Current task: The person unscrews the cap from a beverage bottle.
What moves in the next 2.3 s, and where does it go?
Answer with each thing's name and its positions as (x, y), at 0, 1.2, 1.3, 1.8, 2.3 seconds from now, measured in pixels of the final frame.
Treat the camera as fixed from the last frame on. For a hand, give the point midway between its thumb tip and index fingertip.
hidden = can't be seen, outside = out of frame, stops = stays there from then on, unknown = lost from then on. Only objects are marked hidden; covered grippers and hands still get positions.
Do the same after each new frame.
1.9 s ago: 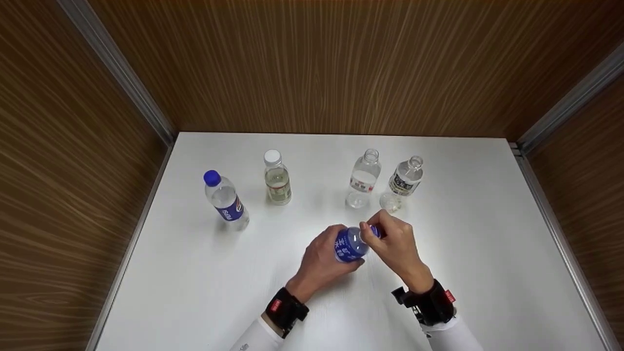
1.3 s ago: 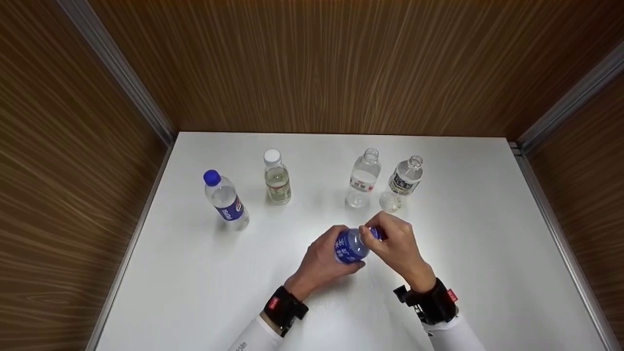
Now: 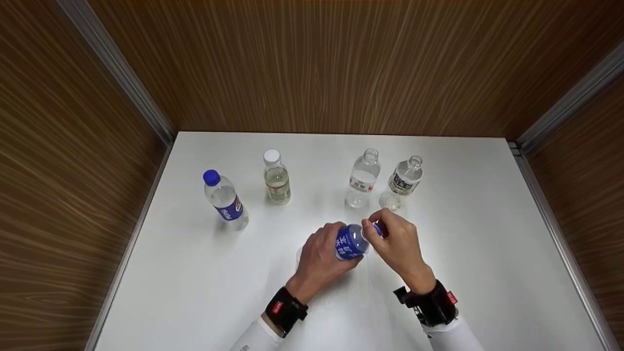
right hand: (374, 220) (367, 232) (367, 232) (373, 225) (372, 222)

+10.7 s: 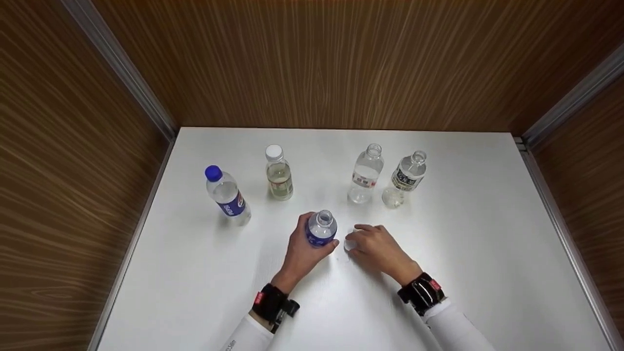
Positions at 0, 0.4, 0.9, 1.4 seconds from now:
blue-labelled Pocari Sweat bottle: (321, 231) (323, 231) (321, 223) (316, 180)
left hand: (334, 226) (335, 226) (334, 217) (329, 174)
right hand: (353, 243) (354, 242) (358, 234) (368, 229)

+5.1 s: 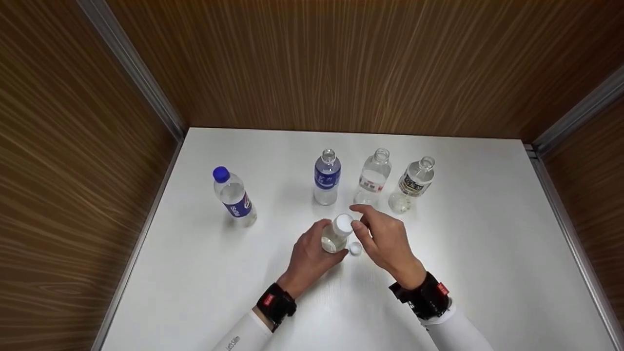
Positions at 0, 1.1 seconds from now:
short clear bottle with pale green label: (333, 239) (344, 246)
wide white bottle cap: (343, 224) (356, 228)

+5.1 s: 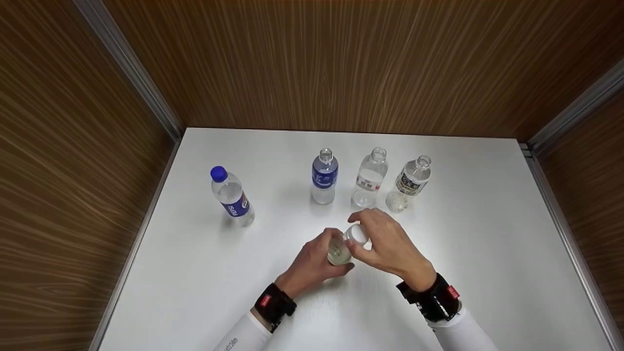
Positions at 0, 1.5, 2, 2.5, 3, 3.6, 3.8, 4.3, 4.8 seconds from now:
short clear bottle with pale green label: (339, 250) (332, 242) (329, 238) (323, 233) (318, 228) (315, 226) (314, 225) (294, 196) (290, 174)
wide white bottle cap: (357, 234) (351, 227) (358, 224) (388, 227) (409, 241) stops
left hand: (352, 249) (340, 239) (337, 236) (332, 230) (329, 224) unknown
right hand: (355, 229) (353, 225) (361, 221) (389, 224) (416, 238) (416, 242) (416, 241) (418, 233) (415, 234)

